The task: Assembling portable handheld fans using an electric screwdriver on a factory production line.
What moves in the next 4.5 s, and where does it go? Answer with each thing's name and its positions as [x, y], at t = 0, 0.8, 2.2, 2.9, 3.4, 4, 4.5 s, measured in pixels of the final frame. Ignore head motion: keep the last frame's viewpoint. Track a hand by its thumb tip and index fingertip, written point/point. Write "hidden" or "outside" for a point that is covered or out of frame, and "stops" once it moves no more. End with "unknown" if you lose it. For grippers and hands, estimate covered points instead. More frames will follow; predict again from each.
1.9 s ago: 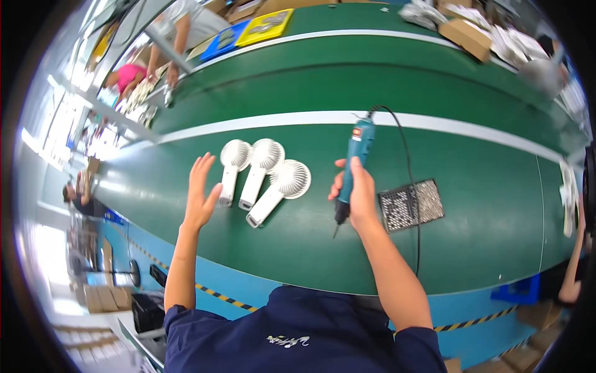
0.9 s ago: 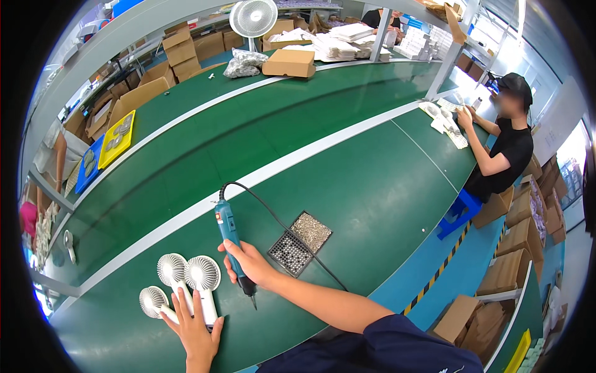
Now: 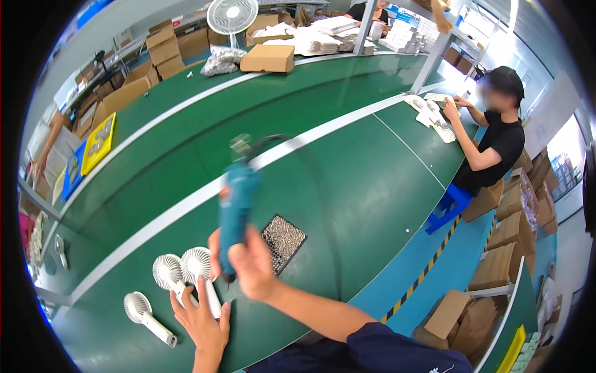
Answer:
teal electric screwdriver: [236, 213] [315, 236] [285, 259] [267, 274] [291, 256] [290, 252] [264, 287]
white handheld fan: [203, 278] [218, 263] [226, 262] stops
white handheld fan: [176, 283] [194, 281] [200, 282] stops
left hand: [227, 306]/[199, 282] [264, 296]/[249, 267] [267, 292]/[250, 263] stops
right hand: [237, 251]/[219, 232] [353, 254]/[294, 201] [320, 275]/[258, 227] [298, 296]/[243, 252] [332, 270]/[260, 227] [332, 263]/[258, 223] [290, 309]/[238, 261]

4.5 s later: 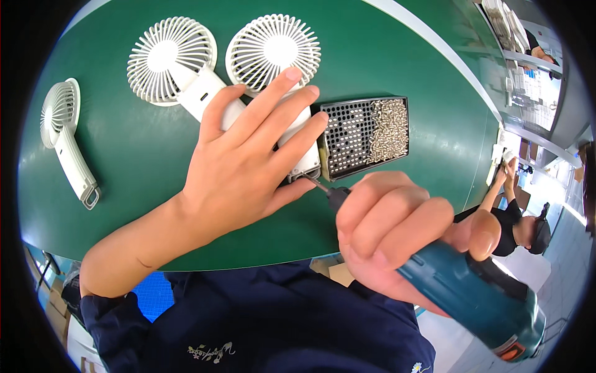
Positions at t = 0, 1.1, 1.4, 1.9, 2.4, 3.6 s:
teal electric screwdriver: [445, 275] [425, 280] [471, 215] [472, 176] [485, 199] [422, 272]
white handheld fan: [196, 87] [205, 84] [201, 86] [197, 87] [203, 90] [222, 97]
left hand: [302, 179]/[319, 121] [308, 180]/[323, 125] [304, 179]/[319, 125] [301, 177]/[316, 121] [235, 164]/[245, 112] [259, 178]/[263, 141]
right hand: [458, 329]/[499, 241] [432, 344]/[470, 245] [491, 269]/[517, 172] [486, 233]/[498, 119] [498, 250]/[524, 145] [461, 322]/[468, 196]

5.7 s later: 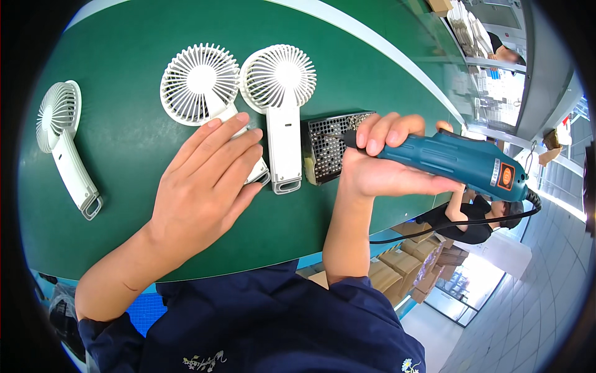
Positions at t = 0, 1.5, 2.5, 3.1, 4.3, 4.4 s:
teal electric screwdriver: [442, 159] [406, 254] [300, 187] [299, 202] [311, 173] [312, 185]
white handheld fan: [282, 112] [282, 112] [282, 112] [282, 112] [263, 131] [249, 135]
white handheld fan: hidden [214, 107] [197, 178] [212, 199] [166, 102] [166, 102]
right hand: [458, 202]/[446, 118] [430, 293]/[437, 204] [270, 214]/[280, 197] [265, 228]/[266, 223] [275, 188]/[280, 193] [276, 197]/[280, 201]

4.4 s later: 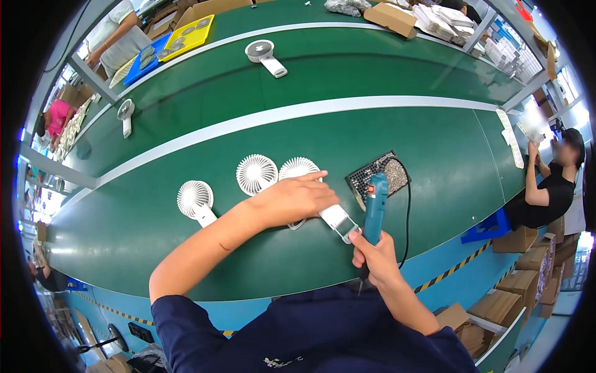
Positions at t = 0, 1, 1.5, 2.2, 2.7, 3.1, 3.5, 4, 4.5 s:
teal electric screwdriver: [373, 219] [346, 215] [466, 193] [486, 202] [480, 213] [483, 210] [484, 215] [487, 210] [488, 208]
white handheld fan: [316, 194] [305, 194] [458, 147] [489, 149] stops
white handheld fan: [267, 189] [257, 194] [433, 137] [473, 139] stops
white handheld fan: [265, 57] [265, 57] [265, 57] [265, 57] [279, 48] [170, 88] [175, 84] [259, 188] [285, 198]
white handheld fan: [126, 116] [126, 116] [126, 116] [126, 116] [126, 116] [153, 83] [158, 86] [290, 173] [329, 195]
left hand: [322, 212]/[338, 201] [268, 225]/[245, 199] [426, 164]/[422, 136] [436, 120]/[434, 98] [276, 67]/[270, 60] [173, 103]/[164, 106] [184, 103]/[171, 103] [262, 196]/[279, 195] [306, 266]/[296, 226]
right hand: [350, 233]/[356, 237] [325, 230]/[322, 228] [455, 184]/[451, 185] [485, 186]/[479, 187] [488, 196]/[481, 200] [492, 198]/[484, 201] [490, 200]/[483, 204] [489, 196]/[485, 196] [500, 206]/[489, 190]

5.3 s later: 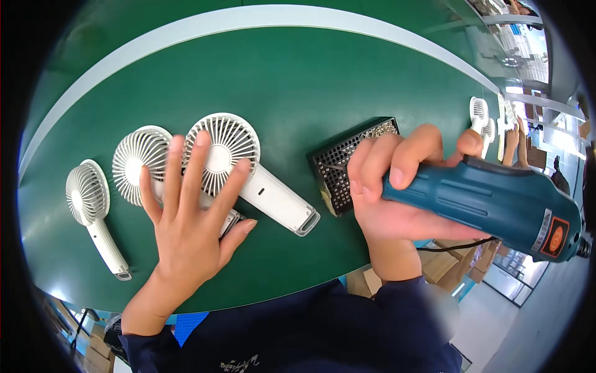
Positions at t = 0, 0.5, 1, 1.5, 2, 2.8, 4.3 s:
teal electric screwdriver: [470, 200] [465, 194] [462, 203] [439, 289] [436, 279] [433, 273] [463, 189]
white handheld fan: [170, 185] [188, 197] [195, 201] [199, 195] [197, 195] [199, 193] hidden
white handheld fan: [250, 173] [253, 172] [256, 173] [264, 159] [263, 157] [264, 156] hidden
left hand: [252, 222]/[239, 167] [278, 235]/[279, 192] [285, 235]/[280, 184] [295, 220]/[292, 165] [301, 217]/[294, 163] [301, 217]/[296, 164] unknown
right hand: [497, 239]/[484, 140] [491, 237]/[473, 122] [483, 243]/[451, 145] [462, 325]/[484, 258] [469, 300]/[468, 232] [462, 311]/[455, 229] [472, 229]/[454, 123]

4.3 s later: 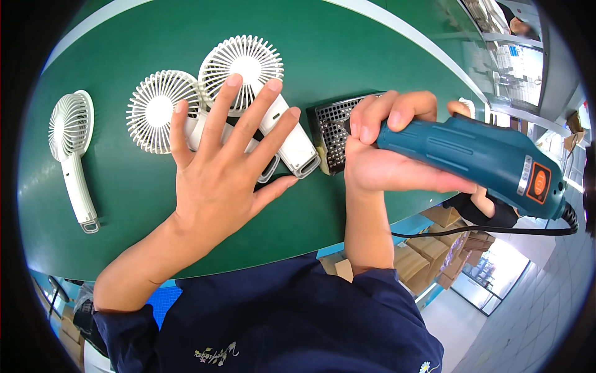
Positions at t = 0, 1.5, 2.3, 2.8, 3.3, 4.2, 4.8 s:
teal electric screwdriver: [456, 154] [458, 214] [458, 144] [472, 196] [436, 194] [460, 143] [456, 142]
right hand: [464, 197]/[450, 91] [470, 256]/[492, 172] [465, 187]/[432, 89] [478, 242]/[499, 147] [452, 243]/[435, 123] [476, 188]/[453, 93] [473, 186]/[440, 89]

